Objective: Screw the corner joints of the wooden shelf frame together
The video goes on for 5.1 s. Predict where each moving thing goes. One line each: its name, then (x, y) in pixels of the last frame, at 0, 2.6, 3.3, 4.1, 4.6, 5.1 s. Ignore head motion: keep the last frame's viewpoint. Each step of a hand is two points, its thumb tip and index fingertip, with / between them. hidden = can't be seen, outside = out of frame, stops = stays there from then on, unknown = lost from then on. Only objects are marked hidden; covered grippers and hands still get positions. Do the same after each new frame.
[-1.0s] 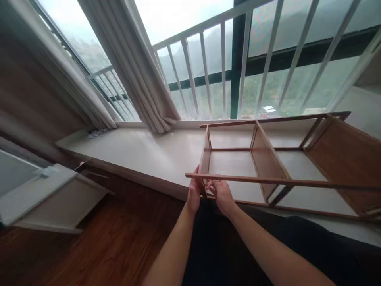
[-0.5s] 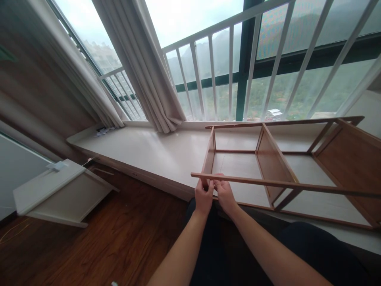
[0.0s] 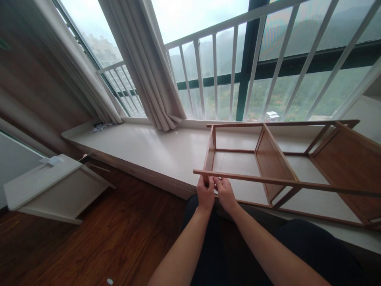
wooden shelf frame: (282, 164) (278, 165) (280, 165) (282, 164) (277, 165) (273, 161)
right hand: (213, 176)/(210, 175) (200, 176)/(204, 164) (203, 176)/(205, 164) (202, 174)/(203, 163) (293, 178)/(281, 166) (322, 155)/(307, 153)

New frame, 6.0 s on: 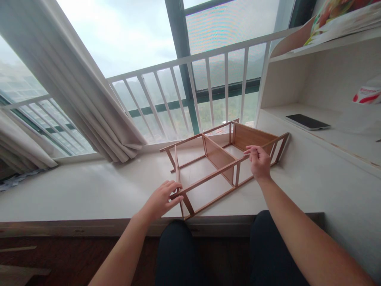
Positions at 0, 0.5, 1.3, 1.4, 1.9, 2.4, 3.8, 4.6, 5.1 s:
left hand: (183, 197)/(183, 192) (183, 198)/(183, 191) (179, 203)/(177, 182) (173, 204)/(169, 189) (223, 224)/(221, 228) (201, 207)/(205, 213) (180, 200)/(189, 206) (182, 198)/(188, 205) (183, 201)/(189, 208)
right hand: (253, 148)/(247, 149) (235, 175)/(230, 176) (227, 183)/(223, 183) (225, 186)/(222, 183) (222, 216)/(213, 199) (199, 215)/(202, 196) (189, 215)/(185, 215) (186, 212)/(183, 218) (190, 209)/(186, 218)

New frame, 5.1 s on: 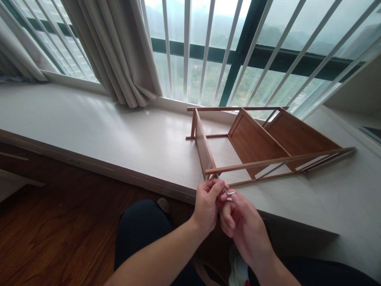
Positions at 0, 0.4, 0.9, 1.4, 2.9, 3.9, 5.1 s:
right hand: (232, 193)/(222, 200) (225, 201)/(222, 199) (219, 197)/(222, 199) (228, 188)/(220, 197) (227, 189)/(224, 206) (220, 200)/(224, 204) (225, 190)/(225, 199)

